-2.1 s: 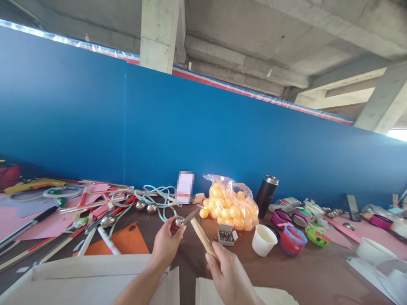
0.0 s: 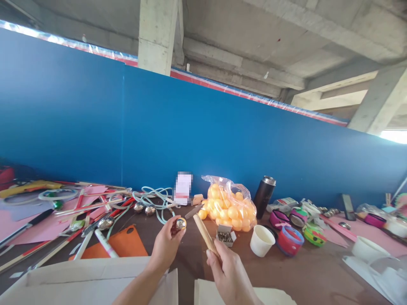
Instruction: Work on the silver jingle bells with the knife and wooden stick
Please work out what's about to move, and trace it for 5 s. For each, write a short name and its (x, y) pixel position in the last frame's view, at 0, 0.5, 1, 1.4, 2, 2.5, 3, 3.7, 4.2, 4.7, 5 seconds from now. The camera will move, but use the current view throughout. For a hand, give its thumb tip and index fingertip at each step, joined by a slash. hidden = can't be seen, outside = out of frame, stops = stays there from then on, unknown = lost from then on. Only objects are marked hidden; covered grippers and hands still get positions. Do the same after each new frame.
silver jingle bell: (181, 224) (179, 223) (178, 222) (178, 224) (179, 223) (182, 223) (196, 234) (198, 237) (200, 238) stops
small hammer with wooden handle: (208, 240) (206, 246) (207, 251) (212, 267) stops
left hand: (185, 228)/(182, 218) (183, 225)/(179, 218) (182, 225)/(178, 217) (181, 226)/(178, 218) (183, 225)/(179, 218) (186, 227)/(181, 217) (200, 239)/(198, 226) (202, 244)/(200, 229) (204, 247)/(201, 231) (203, 248)/(203, 234) (205, 248)/(205, 235)
right hand: (213, 252)/(213, 259) (212, 257)/(210, 263) (214, 262)/(214, 269) (224, 246)/(219, 250) (233, 235)/(229, 233) (231, 230)/(229, 232) (215, 233)/(214, 238) (213, 234)/(212, 242) (208, 240)/(206, 244) (209, 240)/(209, 245) (208, 241)/(209, 246)

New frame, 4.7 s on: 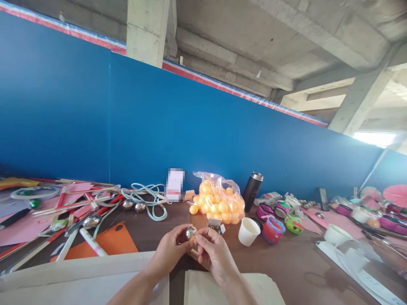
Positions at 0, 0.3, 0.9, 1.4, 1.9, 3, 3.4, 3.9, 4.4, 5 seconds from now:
silver jingle bell: (191, 233) (191, 234) (192, 235) (192, 236) (192, 238) (192, 247) (190, 233) (171, 215) stops
small hammer with wooden handle: (194, 254) (194, 254) (194, 254) (194, 254) (194, 254) (194, 254) (194, 254) (193, 255) (202, 231) (199, 235)
left hand: (193, 241)/(193, 228) (195, 241)/(195, 229) (196, 242)/(197, 232) (196, 244)/(197, 234) (197, 247)/(198, 238) (196, 259)/(196, 258) (194, 240)/(194, 229) (175, 219)/(171, 210) stops
right hand: (199, 234)/(198, 238) (198, 235)/(199, 239) (199, 236)/(200, 241) (198, 236)/(200, 241) (198, 239)/(199, 242) (196, 248)/(199, 249) (199, 236)/(201, 243) (201, 260)/(201, 254) (208, 236)/(205, 238) (205, 238)/(202, 244)

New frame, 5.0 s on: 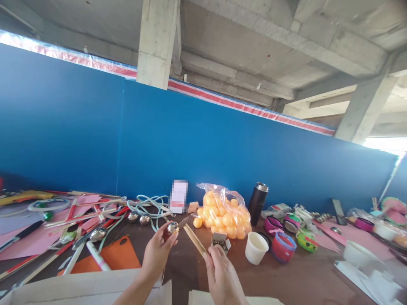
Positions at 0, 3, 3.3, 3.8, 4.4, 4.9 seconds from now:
silver jingle bell: (172, 228) (151, 287) (155, 246) (146, 253) (149, 252) (149, 255)
small hammer with wooden handle: (202, 249) outside (197, 274) outside outside outside
left hand: (177, 232)/(173, 223) (157, 293)/(157, 282) (160, 251)/(157, 243) (154, 256)/(149, 243) (156, 259)/(153, 244) (155, 259)/(154, 251)
right hand: (209, 255)/(206, 261) outside (187, 294)/(188, 279) outside outside/(167, 302) outside

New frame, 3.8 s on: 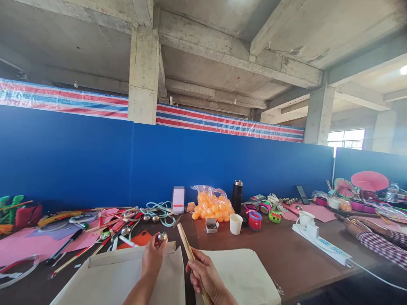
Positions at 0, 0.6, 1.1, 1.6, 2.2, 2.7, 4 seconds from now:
small hammer with wooden handle: (189, 255) (189, 263) (189, 264) (189, 265) (188, 265) (186, 267) (185, 268)
right hand: (190, 260)/(185, 255) (186, 268)/(181, 254) (187, 268)/(180, 258) (187, 267)/(181, 262) (187, 268)/(180, 262) (186, 269)/(180, 267) (184, 272)/(177, 265)

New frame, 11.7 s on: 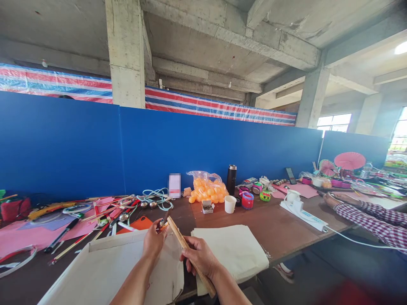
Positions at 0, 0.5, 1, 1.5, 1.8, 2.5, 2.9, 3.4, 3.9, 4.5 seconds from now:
silver jingle bell: (162, 225) (162, 225) (163, 225) (164, 225) (163, 225) (164, 224) (169, 204) stops
small hammer with wooden handle: (186, 247) (186, 247) (186, 247) (187, 248) (186, 246) (186, 216) (190, 210) (189, 212) (188, 214) (189, 216)
left hand: (167, 226)/(164, 220) (168, 226)/(164, 220) (168, 226)/(165, 220) (169, 226)/(165, 220) (168, 226)/(166, 220) (169, 225)/(165, 221) (173, 204)/(170, 203) (175, 206)/(171, 203) (176, 204)/(172, 202) (172, 205)/(168, 204)
right hand: (184, 252)/(176, 241) (184, 252)/(177, 240) (183, 250)/(177, 239) (183, 251)/(177, 239) (183, 250)/(177, 240) (182, 215)/(178, 209) (190, 213)/(185, 207) unknown

